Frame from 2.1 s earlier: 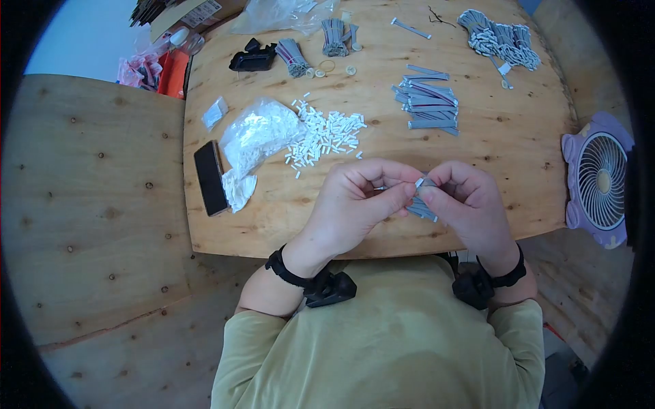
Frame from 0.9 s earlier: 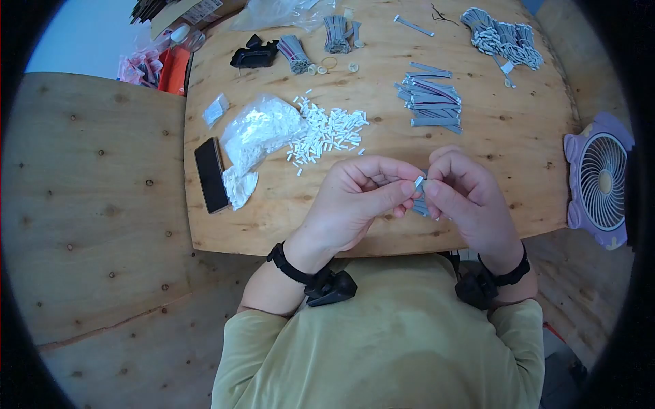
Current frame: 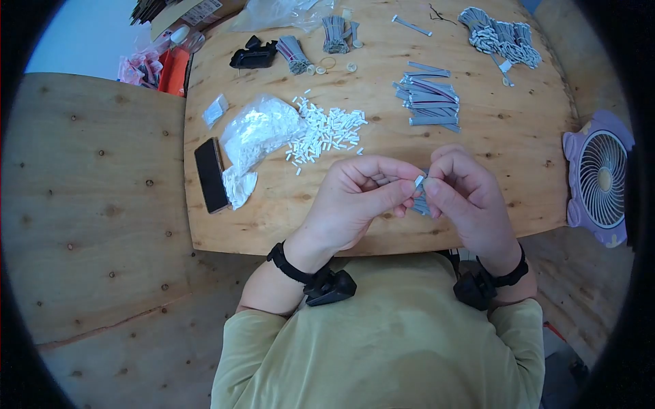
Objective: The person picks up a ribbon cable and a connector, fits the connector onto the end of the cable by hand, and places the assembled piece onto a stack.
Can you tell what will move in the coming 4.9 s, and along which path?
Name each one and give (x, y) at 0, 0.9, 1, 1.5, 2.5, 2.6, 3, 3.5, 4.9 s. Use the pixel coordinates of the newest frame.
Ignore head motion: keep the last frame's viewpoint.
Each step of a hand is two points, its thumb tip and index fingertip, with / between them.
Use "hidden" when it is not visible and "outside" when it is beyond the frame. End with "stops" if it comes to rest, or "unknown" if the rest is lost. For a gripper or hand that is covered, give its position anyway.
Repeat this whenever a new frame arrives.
grey ribbon cable: (425, 181) (421, 181) (419, 177) (415, 173) (412, 173) (411, 173) (414, 174) (420, 177) hidden
small white connector: (419, 180) (418, 174) (415, 170) (412, 165) (409, 165) (408, 165) (410, 166) (420, 162) hidden
left hand: (407, 189)/(415, 176) (406, 181)/(413, 168) (405, 176)/(413, 164) (400, 171)/(407, 157) (398, 170)/(406, 158) (396, 171)/(403, 159) (401, 171)/(408, 159) (412, 166)/(418, 159) (344, 154)/(339, 151)
right hand: (431, 188)/(434, 189) (432, 176)/(434, 183) (430, 172)/(431, 179) (424, 167)/(426, 173) (422, 167)/(424, 173) (422, 167)/(424, 174) (421, 170)/(423, 174) (430, 165)/(432, 167) (426, 120)/(428, 117)

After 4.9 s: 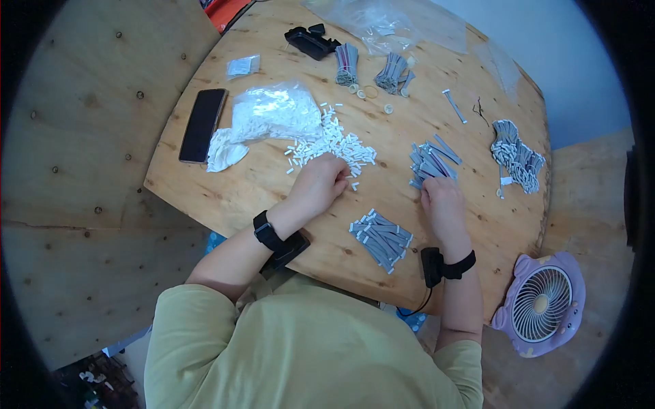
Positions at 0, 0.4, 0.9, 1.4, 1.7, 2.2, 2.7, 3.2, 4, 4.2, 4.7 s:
grey ribbon cable: hidden hidden hidden hidden hidden (451, 188) (477, 210) (483, 216) stops
small white connector: hidden hidden (388, 169) (408, 166) (413, 173) (435, 174) (483, 197) (490, 204) (488, 212) stops
left hand: (345, 181)/(342, 176) (351, 174)/(348, 172) (387, 173)/(390, 167) (407, 168)/(411, 164) (410, 173)/(412, 171) (431, 175)/(434, 173) (479, 201)/(478, 204) (486, 206)/(483, 207) (485, 210)/(489, 205) (486, 211)/(489, 206) (479, 214)/(486, 203)
right hand: (427, 191)/(430, 190) (431, 188)/(433, 185) (422, 191)/(426, 186) (425, 192)/(430, 183) (427, 191)/(430, 183) (453, 188)/(453, 181) (485, 211)/(482, 210) (490, 216)/(488, 214) (488, 222)/(486, 218) (487, 222)/(484, 218) (484, 218)/(485, 218)

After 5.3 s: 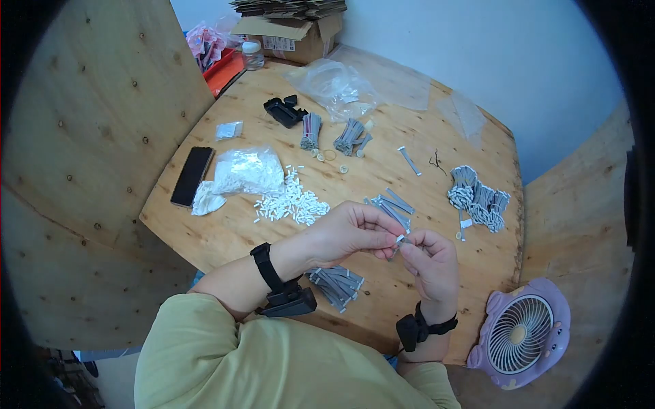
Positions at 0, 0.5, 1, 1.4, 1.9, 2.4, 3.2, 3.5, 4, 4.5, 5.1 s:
left hand: (392, 239)/(402, 231) (392, 242)/(402, 234) (393, 242)/(403, 233) (392, 241)/(402, 233) (391, 237)/(397, 233) (391, 232)/(394, 231) (392, 229)/(397, 227) (389, 224)/(395, 222) (392, 227)/(397, 226) (392, 231)/(399, 227) (392, 236)/(400, 230)
right hand: (405, 246)/(406, 247) (407, 248)/(408, 249) (407, 247)/(406, 247) (405, 244)/(403, 244) (399, 243)/(399, 241) (402, 238)/(401, 238) (402, 233)/(402, 234) (404, 235)/(405, 237) (403, 237)/(405, 240) stops

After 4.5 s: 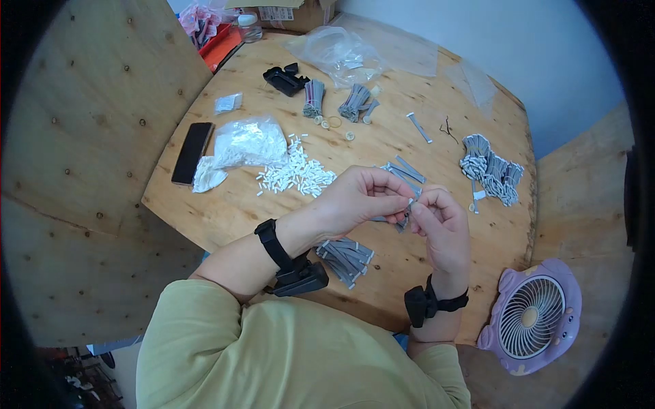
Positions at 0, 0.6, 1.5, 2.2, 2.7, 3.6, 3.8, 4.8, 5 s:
grey ribbon cable: (412, 207) (412, 209) (408, 211) (420, 207) (441, 194) (413, 195) (400, 200) (405, 208) (406, 207)
small white connector: (411, 201) (411, 205) (409, 206) (403, 228) (431, 223) hidden hidden hidden hidden
small white connector: hidden hidden hidden hidden hidden hidden (370, 182) (395, 206) (402, 201)
left hand: (403, 201)/(411, 196) (404, 207)/(412, 200) (406, 208)/(410, 203) (382, 213)/(380, 208) (335, 189)/(329, 180) (346, 177)/(344, 180) (368, 181)/(367, 176) (396, 197)/(400, 200) (397, 200)/(401, 204)
right hand: (416, 208)/(418, 211) (417, 213)/(419, 213) (412, 211)/(416, 211) (431, 189)/(433, 187) (445, 188)/(444, 187) (413, 200)/(412, 196) (400, 206)/(401, 203) (412, 210)/(412, 209) (411, 211)/(412, 210)

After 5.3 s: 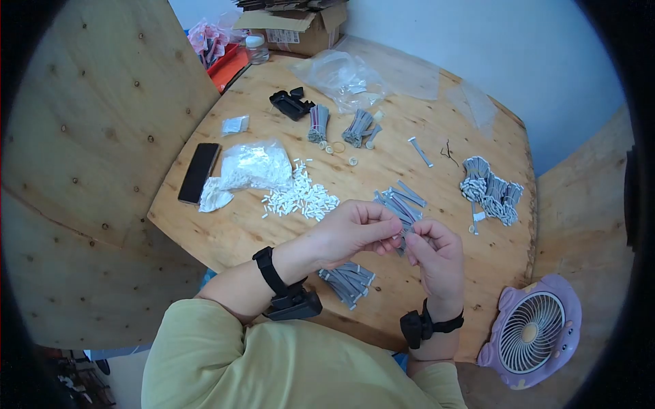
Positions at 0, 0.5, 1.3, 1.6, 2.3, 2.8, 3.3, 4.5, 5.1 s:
left hand: (396, 225)/(400, 230) (400, 227)/(403, 231) (400, 235)/(408, 231) (401, 236)/(408, 234) (402, 243)/(411, 233) (402, 242)/(411, 233) (404, 243)/(411, 233) (405, 231)/(408, 232) (402, 232)/(406, 235)

